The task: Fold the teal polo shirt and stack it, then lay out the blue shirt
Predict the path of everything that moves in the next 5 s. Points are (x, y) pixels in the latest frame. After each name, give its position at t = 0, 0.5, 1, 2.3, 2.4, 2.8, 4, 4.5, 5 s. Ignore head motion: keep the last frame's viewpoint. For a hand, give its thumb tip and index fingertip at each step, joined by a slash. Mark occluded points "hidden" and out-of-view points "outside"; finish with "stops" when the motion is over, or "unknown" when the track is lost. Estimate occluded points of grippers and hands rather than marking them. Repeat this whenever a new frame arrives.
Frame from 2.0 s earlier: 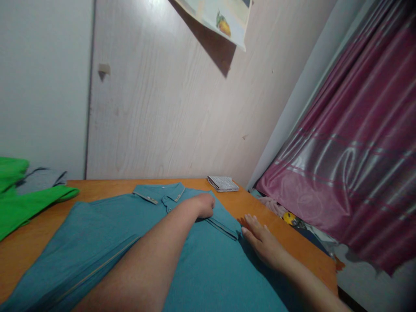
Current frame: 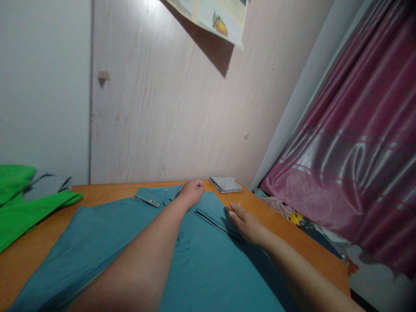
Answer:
left hand: (201, 190)/(204, 191) (198, 191)/(199, 193) (198, 192)/(199, 193) (204, 208)/(205, 206) (205, 208)/(205, 206) (205, 207)/(205, 205) (201, 207)/(204, 205) (202, 206)/(204, 201) (202, 207)/(203, 205)
right hand: (229, 214)/(229, 205) (215, 212)/(218, 205) (205, 206)/(210, 200) (220, 214)/(224, 206) (227, 212)/(229, 205) (231, 228)/(236, 215) (211, 208)/(216, 200) (206, 199)/(209, 194) (209, 207)/(215, 201)

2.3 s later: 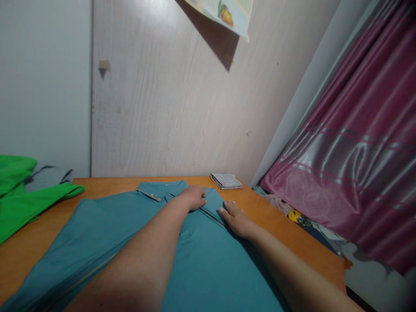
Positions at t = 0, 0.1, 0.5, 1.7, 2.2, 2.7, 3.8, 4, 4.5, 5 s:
right hand: (220, 209)/(223, 202) (226, 208)/(229, 201) (231, 222)/(235, 210) (210, 203)/(216, 195) (205, 195)/(209, 189) (208, 202)/(215, 196) (236, 248)/(236, 226) (234, 250)/(235, 225) (200, 304)/(193, 251) (226, 299)/(216, 252)

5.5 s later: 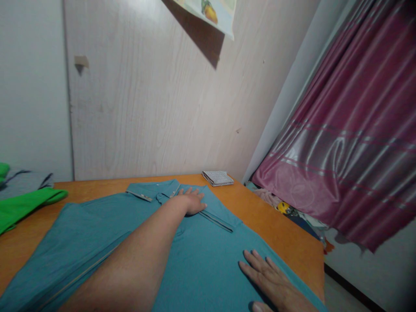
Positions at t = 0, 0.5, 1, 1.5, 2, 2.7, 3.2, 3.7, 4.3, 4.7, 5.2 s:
right hand: (254, 310)/(240, 266) (224, 255)/(225, 231) (214, 215)/(214, 206) (203, 209)/(206, 202) unknown

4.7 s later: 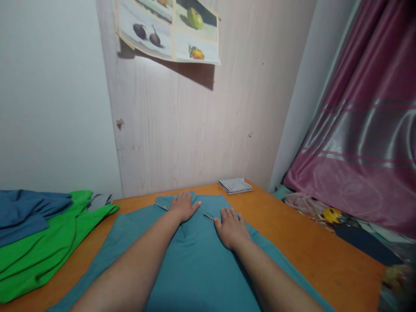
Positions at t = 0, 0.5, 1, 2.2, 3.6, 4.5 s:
teal polo shirt: (196, 271) (196, 271) (196, 271) (196, 271) (185, 291) (183, 300)
left hand: (200, 202)/(190, 194) (180, 206)/(165, 199) (152, 204)/(150, 208) (161, 263)/(146, 246) outside (95, 297)/(93, 285)

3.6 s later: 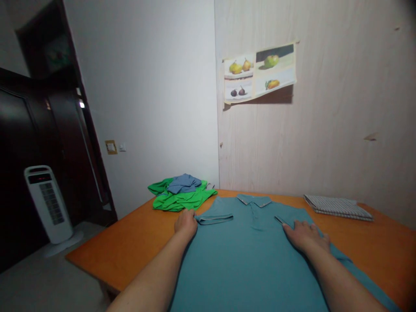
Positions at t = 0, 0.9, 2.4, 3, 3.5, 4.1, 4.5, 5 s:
left hand: (192, 218)/(196, 219) (210, 221)/(210, 217) (219, 211)/(216, 217) (236, 227)/(229, 216) (229, 222)/(224, 218) (212, 217)/(212, 217) (215, 218)/(214, 220) (216, 218)/(216, 220)

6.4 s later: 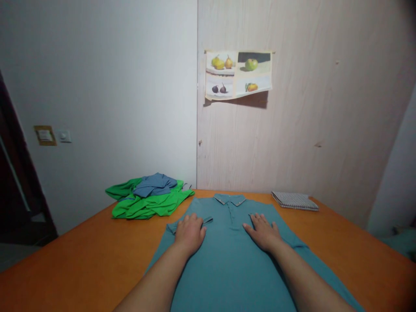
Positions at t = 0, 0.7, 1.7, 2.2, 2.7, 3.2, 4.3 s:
teal polo shirt: (232, 254) (232, 254) (232, 254) (236, 254) (236, 255) (239, 264) (236, 270)
left hand: (205, 229)/(202, 228) (207, 251)/(207, 238) outside outside outside outside unknown
right hand: (245, 225)/(252, 217) (278, 274)/(279, 254) outside outside outside unknown

